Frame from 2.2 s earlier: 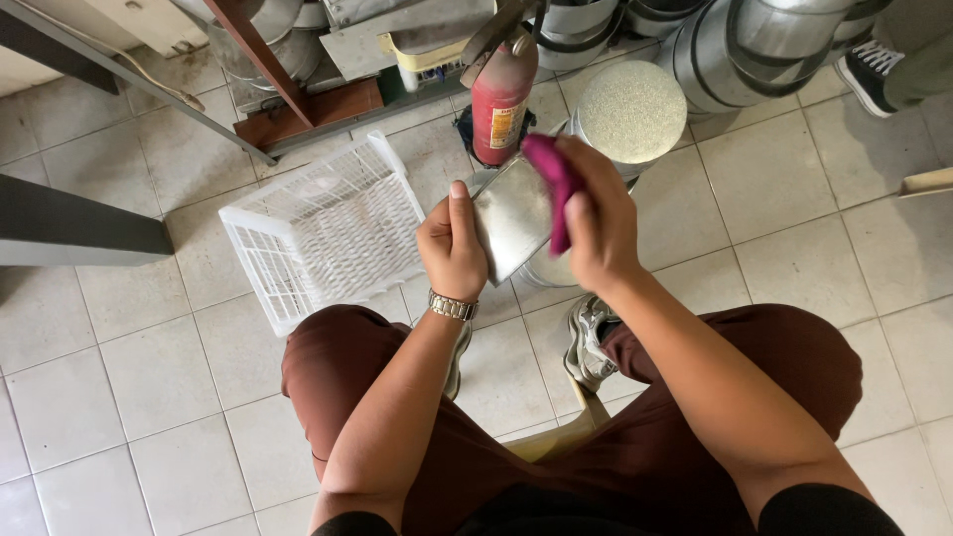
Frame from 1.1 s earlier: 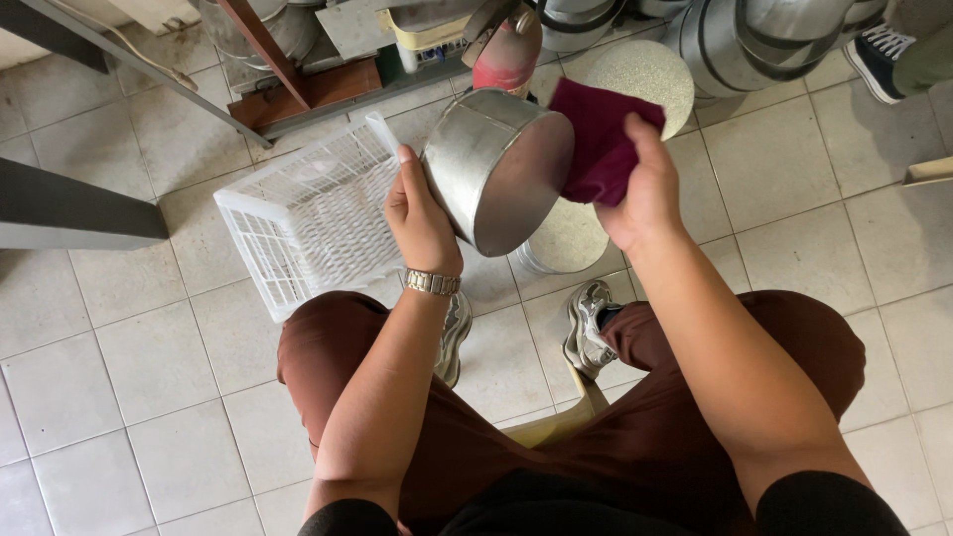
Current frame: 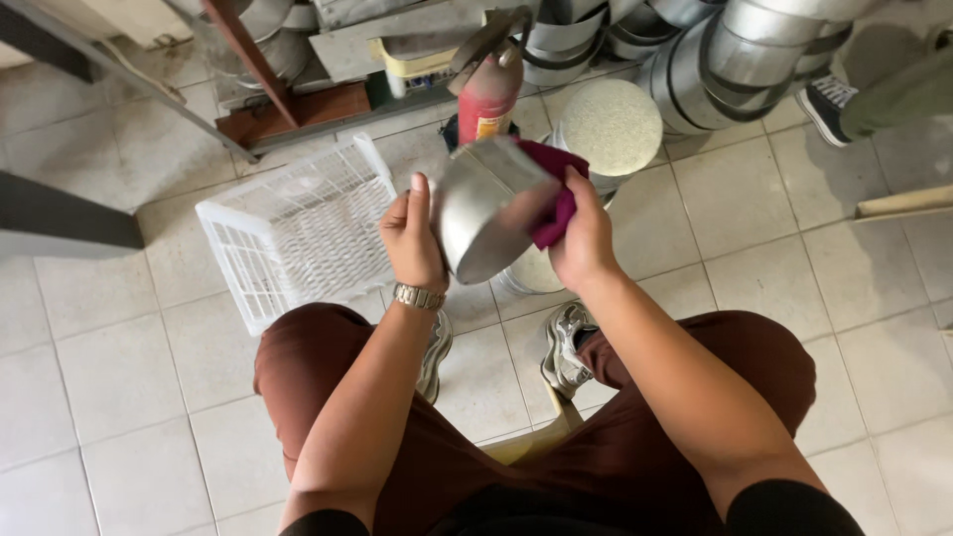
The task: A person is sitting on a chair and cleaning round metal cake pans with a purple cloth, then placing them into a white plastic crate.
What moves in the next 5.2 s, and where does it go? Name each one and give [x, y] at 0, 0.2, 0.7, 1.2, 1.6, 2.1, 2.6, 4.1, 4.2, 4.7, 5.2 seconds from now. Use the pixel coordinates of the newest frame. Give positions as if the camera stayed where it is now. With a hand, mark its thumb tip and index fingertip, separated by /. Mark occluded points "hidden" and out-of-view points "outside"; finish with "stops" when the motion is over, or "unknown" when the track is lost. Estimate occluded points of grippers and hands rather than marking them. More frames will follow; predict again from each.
round metal cake pan: [494, 208] [492, 192] [531, 202] [486, 178] [484, 188] [509, 194] [529, 204] [533, 212] [538, 208] [517, 210] [517, 216]
purple cloth: [555, 186] [544, 247] [557, 219] [518, 198] [574, 178] [512, 287] [529, 192] [522, 197] [523, 187] [509, 230] [511, 216]
left hand: [417, 191]/[425, 232] [405, 180]/[441, 172] [480, 174]/[474, 185] [498, 225]/[464, 145] [484, 205]/[456, 144] [516, 233]/[498, 165] [500, 201]/[490, 159] [506, 210]/[501, 164] [504, 208]/[501, 160] [486, 206]/[482, 163] [501, 204]/[493, 163]
right hand: [569, 175]/[551, 186] [558, 195]/[530, 204] [538, 223]/[563, 229] [499, 251]/[492, 226] [623, 164]/[597, 150] [487, 262]/[469, 272] [514, 219]/[510, 193] [512, 223]/[512, 199] [488, 251]/[482, 237] [504, 262]/[500, 251] [516, 239]/[511, 216]

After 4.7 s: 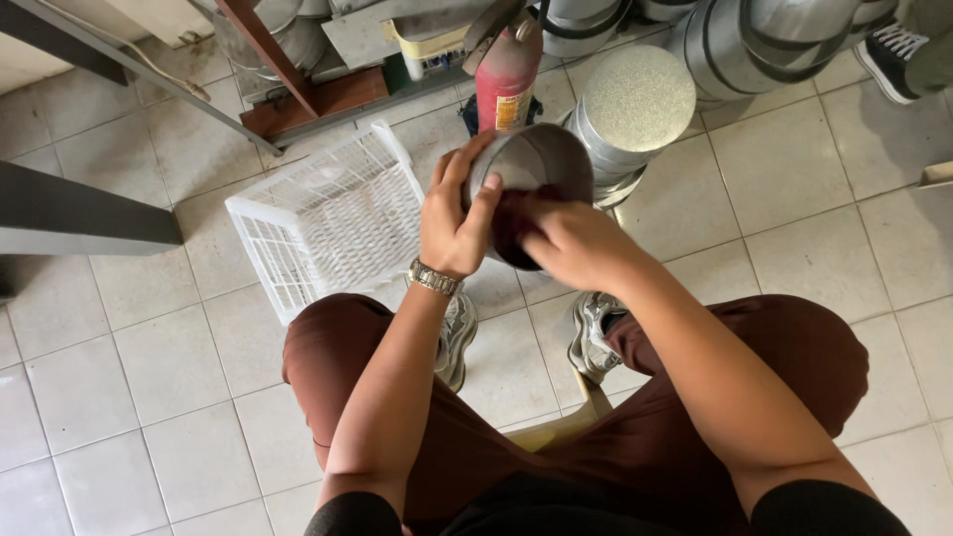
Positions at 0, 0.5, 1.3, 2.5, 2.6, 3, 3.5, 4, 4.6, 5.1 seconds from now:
round metal cake pan: [530, 191] [530, 197] [512, 210] [554, 158] [532, 167] [517, 174] [520, 171] [497, 153] [496, 145] [485, 157]
purple cloth: [524, 211] [527, 196] [526, 217] [544, 182] [510, 227] [532, 201] [528, 209] [523, 215] [588, 136] [550, 137]
left hand: [497, 188]/[493, 142] [512, 185]/[504, 141] [517, 192]/[498, 162] [522, 190]/[515, 128] [489, 183]/[487, 122] [524, 208]/[512, 138] [524, 206]/[510, 135] [496, 203]/[475, 135] [412, 154]/[461, 145] [407, 153]/[453, 149]
right hand: [519, 245]/[516, 234] [533, 220]/[527, 196] [542, 244]/[527, 217] [538, 179]/[541, 179] [513, 242]/[506, 261] [502, 252]/[504, 248] [512, 255]/[517, 247] [539, 204]/[501, 183] [593, 180]/[583, 160] [540, 220]/[529, 172]

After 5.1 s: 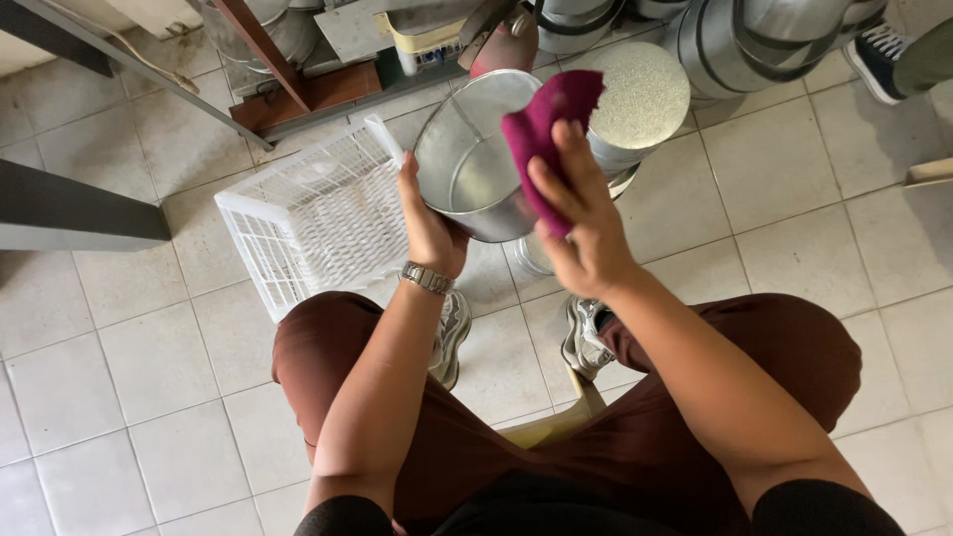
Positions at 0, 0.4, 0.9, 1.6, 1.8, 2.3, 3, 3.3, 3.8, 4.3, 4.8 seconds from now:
round metal cake pan: [484, 156] [492, 238] [540, 211] [544, 194] [544, 217] [525, 220] [513, 186] [500, 183] [504, 176] [497, 153] [516, 150]
purple cloth: [551, 137] [560, 217] [612, 188] [633, 168] [611, 164] [533, 194] [579, 161] [541, 158] [535, 168] [518, 164] [482, 189]
left hand: [407, 152]/[452, 149] [454, 154]/[482, 164] [523, 210]/[509, 165] [453, 172]/[492, 166] [489, 168]/[483, 208] [461, 159]/[470, 208] [439, 161]/[458, 197] [461, 167]/[483, 174] [450, 164]/[466, 177] [425, 169]/[457, 166] [432, 169]/[467, 167]
right hand: [540, 219]/[530, 172] [552, 268]/[561, 264] [634, 143]/[624, 200] [646, 141]/[623, 174] [624, 133]/[618, 187] [489, 287]/[468, 237] [627, 152]/[579, 132] [501, 246]/[486, 199] [528, 222]/[522, 168] [576, 170]/[581, 166] [537, 178]/[536, 170]

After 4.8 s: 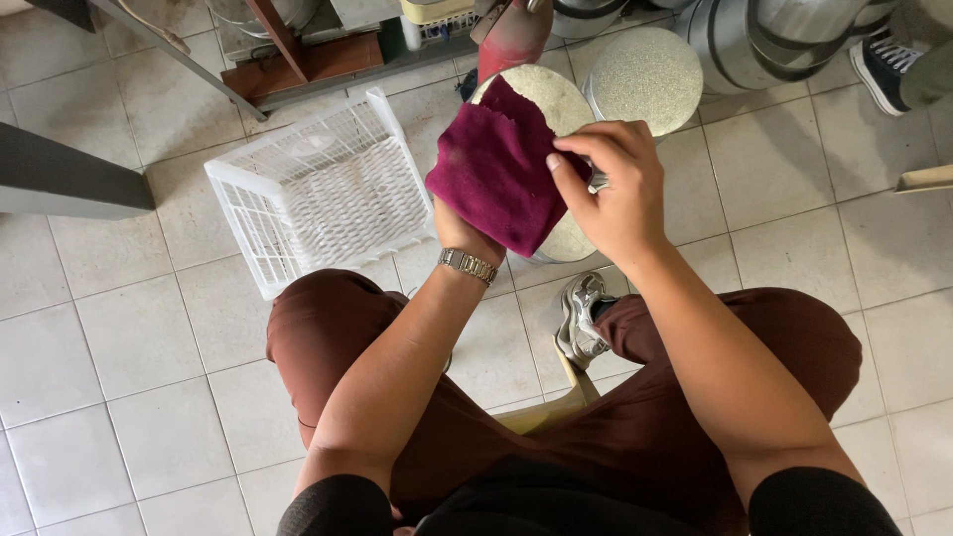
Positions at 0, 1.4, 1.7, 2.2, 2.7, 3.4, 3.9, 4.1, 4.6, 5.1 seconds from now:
round metal cake pan: [532, 131] [495, 128] [497, 128] [519, 159] [541, 176] [546, 193] [535, 185] [535, 202] [535, 183] [527, 191]
purple cloth: [499, 168] [530, 147] [529, 146] [548, 145] [590, 131] [588, 135] [575, 137] [549, 147] [577, 135] [555, 146]
left hand: [445, 146]/[479, 146] [426, 155]/[464, 150] [429, 151]/[464, 147] [449, 156]/[461, 174] [482, 163]/[513, 188] [481, 170]/[495, 218] [468, 164]/[483, 211] [492, 165]/[501, 212] [464, 160]/[478, 212] [472, 158]/[481, 210]
right hand: [557, 160]/[557, 152] [608, 148]/[621, 123] [599, 144]/[602, 117] [533, 201]/[564, 115] [591, 160]/[611, 88] [632, 150]/[588, 130] [614, 150]/[575, 115] [560, 209]/[545, 159] [604, 159]/[573, 126] [569, 181]/[557, 140]

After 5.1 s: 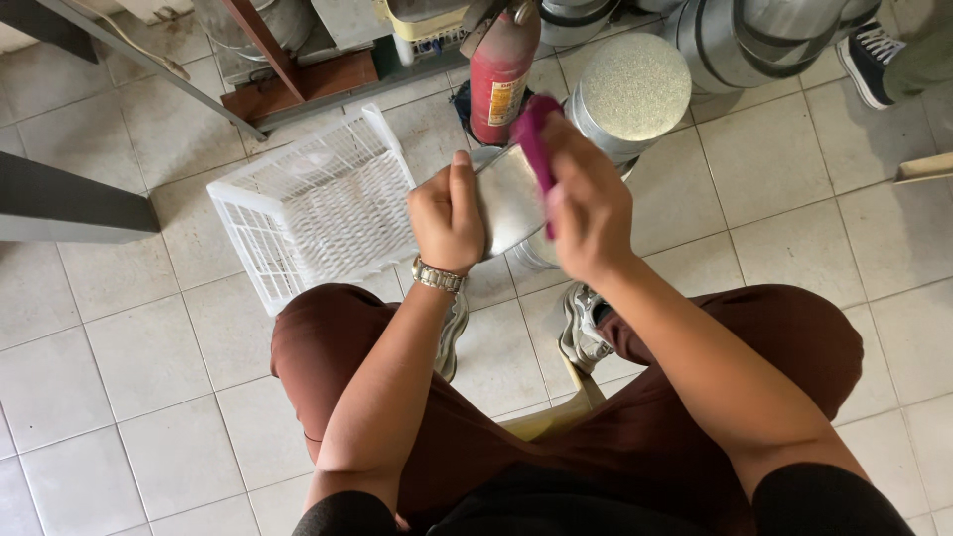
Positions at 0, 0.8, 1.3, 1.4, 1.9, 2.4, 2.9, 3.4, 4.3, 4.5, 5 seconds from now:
round metal cake pan: [512, 197] [542, 158] [539, 191] [536, 192] [528, 219] [528, 194] [508, 209] [518, 177] [550, 136] [543, 163] [302, 179]
purple cloth: [536, 152] [586, 237] [614, 180] [613, 185] [552, 229] [604, 177] [525, 190] [578, 238] [545, 193] [561, 199] [629, 149]
left hand: [456, 167]/[468, 217] [442, 168]/[460, 171] [478, 152]/[478, 180] [481, 153]/[478, 179] [557, 206]/[537, 201] [454, 159]/[462, 187] [501, 165]/[486, 213] [430, 153]/[463, 147] [511, 174]/[472, 121] [546, 249]/[528, 182] [320, 229]/[320, 217]
right hand: [551, 185]/[538, 146] [630, 144]/[592, 141] [610, 143]/[606, 185] [612, 145]/[598, 190] [543, 186]/[560, 224] [609, 133]/[581, 162] [525, 203]/[516, 147] [602, 156]/[555, 157] [535, 205]/[570, 211] [572, 172]/[590, 195] [654, 93]/[624, 101]

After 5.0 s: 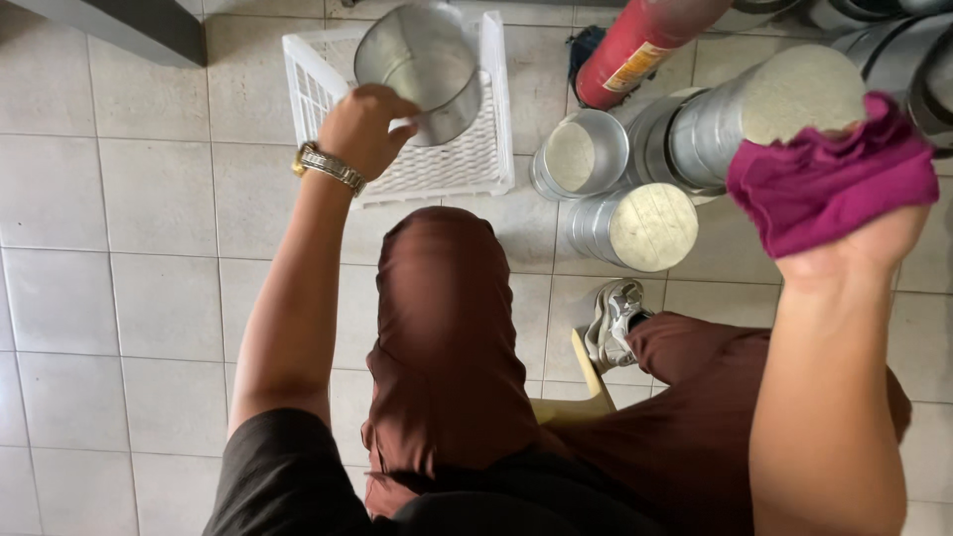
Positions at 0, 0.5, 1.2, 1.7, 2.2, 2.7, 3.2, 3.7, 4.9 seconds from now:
round metal cake pan: [418, 71] [434, 172] [457, 143] [462, 139] [468, 134] stops
purple cloth: [831, 182] [782, 195] [768, 211] [771, 241] [796, 132] [873, 140] outside outside [751, 196]
round metal cake pan: [581, 155] [581, 155] [581, 155] [581, 155] [581, 155] [581, 155] [581, 155] [580, 153] [670, 190]
left hand: [416, 135]/[420, 122] [442, 215]/[439, 211] [455, 190]/[462, 192] [459, 185]/[468, 186] [470, 197]/[478, 172] [588, 134]/[590, 122] [563, 194]/[563, 183] [554, 204]/[549, 204] [642, 211]/[666, 196]
right hand: [897, 128]/[869, 125] [836, 152]/[802, 145] [833, 164]/[785, 159] [818, 200]/[785, 195] [901, 98]/[804, 80] outside outside outside [732, 235]/[749, 168]

